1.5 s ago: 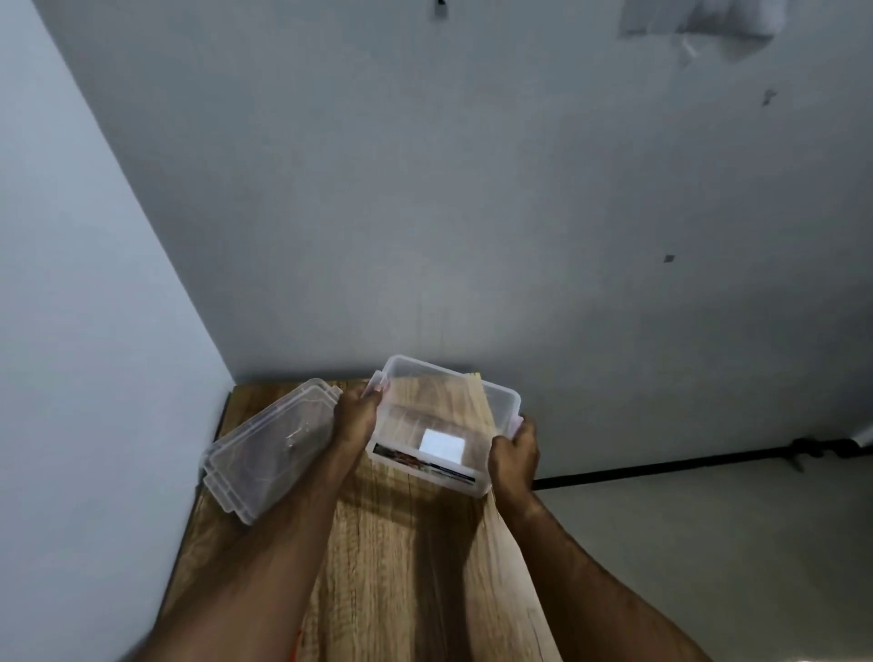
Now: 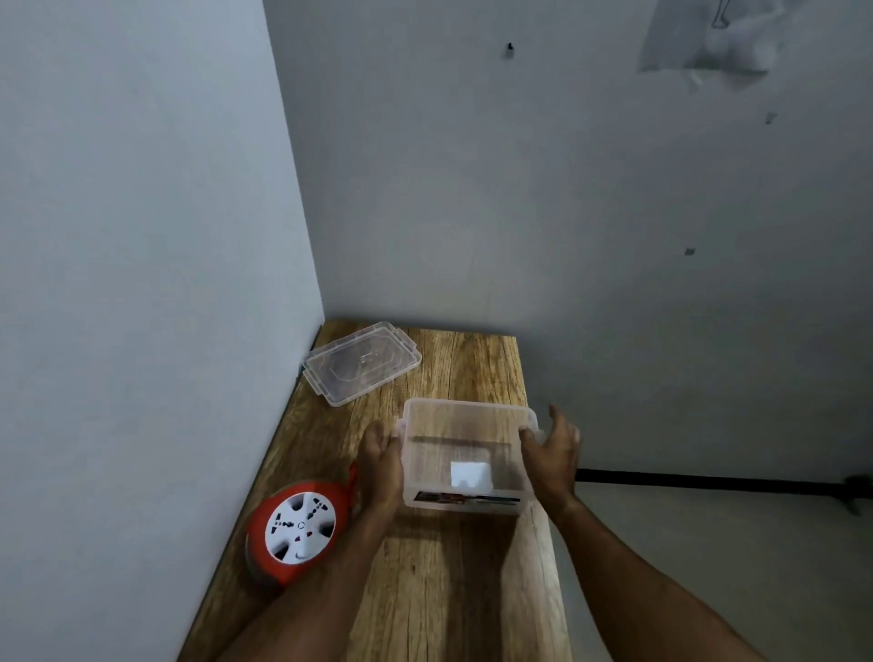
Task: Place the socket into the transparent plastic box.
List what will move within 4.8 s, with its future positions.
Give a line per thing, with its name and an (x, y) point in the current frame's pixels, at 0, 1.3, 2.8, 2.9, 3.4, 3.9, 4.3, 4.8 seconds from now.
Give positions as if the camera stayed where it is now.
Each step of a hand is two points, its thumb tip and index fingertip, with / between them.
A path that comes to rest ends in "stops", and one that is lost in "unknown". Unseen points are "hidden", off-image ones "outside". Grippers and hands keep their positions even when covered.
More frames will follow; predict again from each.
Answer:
red and white socket reel: (299, 530) (298, 533) (469, 440) (468, 446) (468, 457) stops
left hand: (395, 430)/(380, 418) (279, 537)/(248, 523) (450, 438)/(433, 404) (450, 446)/(434, 408) (453, 457)/(438, 419) (451, 453)/(436, 413) (432, 397)/(425, 366) (331, 350)/(317, 338)
right hand: (525, 431)/(553, 408) (304, 537)/(333, 478) (479, 459)/(520, 421) (479, 464)/(520, 426) (483, 470)/(515, 437) (477, 472)/(506, 442) (462, 399)/(477, 379) (403, 339)/(414, 313)

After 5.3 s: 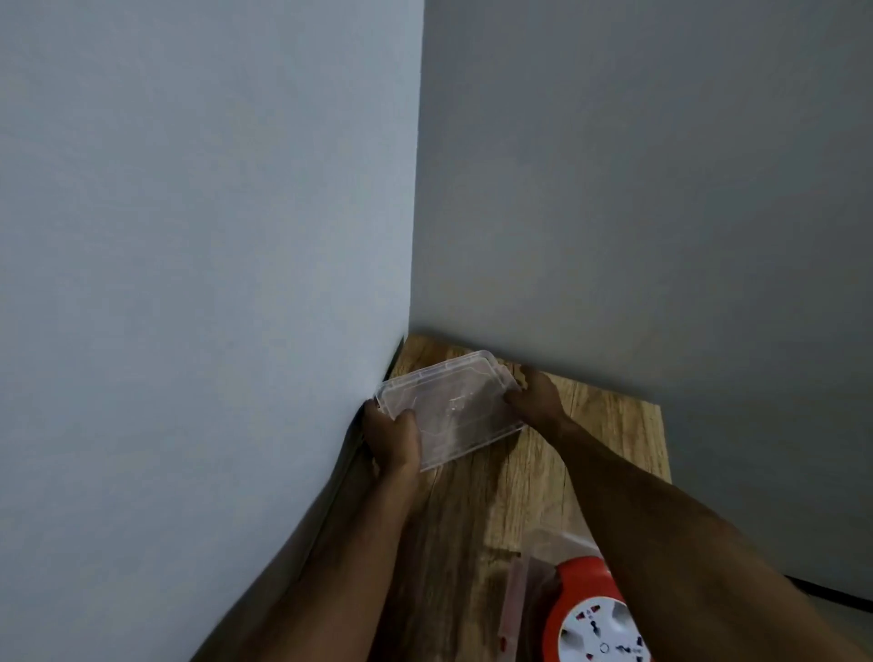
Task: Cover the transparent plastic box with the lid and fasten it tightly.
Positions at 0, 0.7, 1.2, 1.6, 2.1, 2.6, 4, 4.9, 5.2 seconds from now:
transparent plastic lid: (452, 408) (485, 390) (577, 404) (666, 451) (634, 561) (600, 589) (590, 588) (595, 593) (596, 593)
left hand: (411, 415)/(390, 401) (418, 394)/(421, 370) (484, 432)/(503, 402) (560, 486)/(552, 456) (545, 586)/(545, 636) (509, 612)/(518, 660) outside/(591, 583) outside/(591, 590) (538, 588)/(503, 572)
right hand: (498, 388)/(515, 378) (569, 392)/(558, 373) (717, 468)/(710, 427) (835, 568)/(845, 538) outside outside outside outside/(662, 604) (657, 661)/(673, 595)

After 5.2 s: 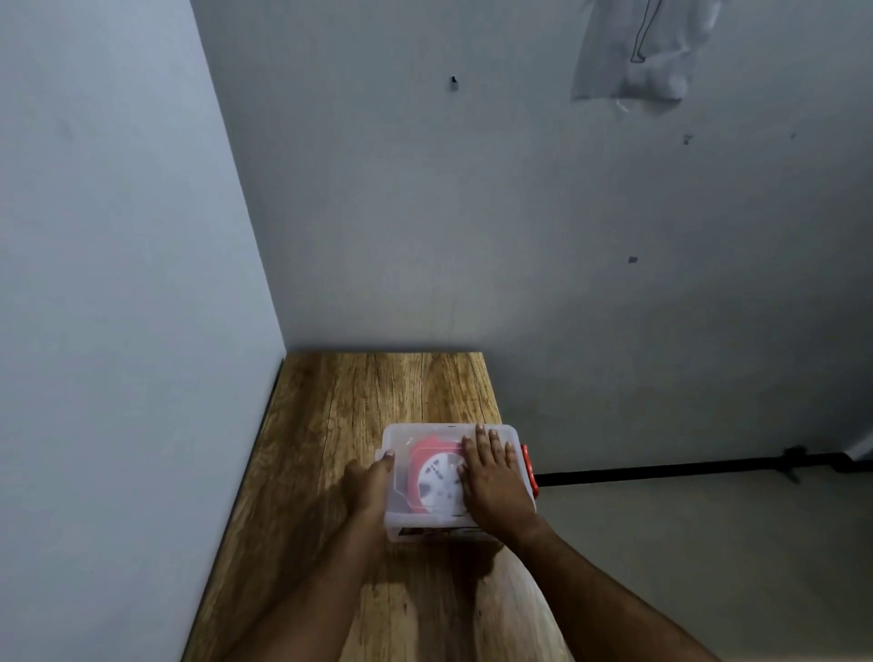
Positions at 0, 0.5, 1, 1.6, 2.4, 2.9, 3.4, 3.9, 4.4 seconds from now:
transparent plastic box: (454, 489) (454, 489) (454, 489) (454, 489) (453, 485) (432, 440) (408, 380) (404, 371) (403, 363)
transparent plastic lid: (454, 474) (455, 474) (456, 473) (453, 474) (452, 471) (431, 425) (407, 364) (403, 358) (402, 353)
red and white socket reel: (442, 480) (442, 480) (442, 480) (442, 480) (446, 477) (425, 431) (403, 370) (400, 363) (399, 357)
left hand: (392, 457)/(375, 466) (397, 457)/(376, 458) (395, 459)/(383, 449) (438, 469)/(423, 439) (402, 455)/(400, 457) (386, 416)/(379, 414) (367, 357)/(358, 365) (366, 352)/(359, 356) (400, 369)/(381, 335)
right hand: (465, 465)/(472, 431) (466, 467)/(471, 433) (465, 466)/(472, 431) (465, 472)/(474, 450) (489, 457)/(496, 454) (467, 411)/(471, 412) (436, 348)/(442, 352) (431, 344)/(438, 350) (405, 353)/(420, 341)

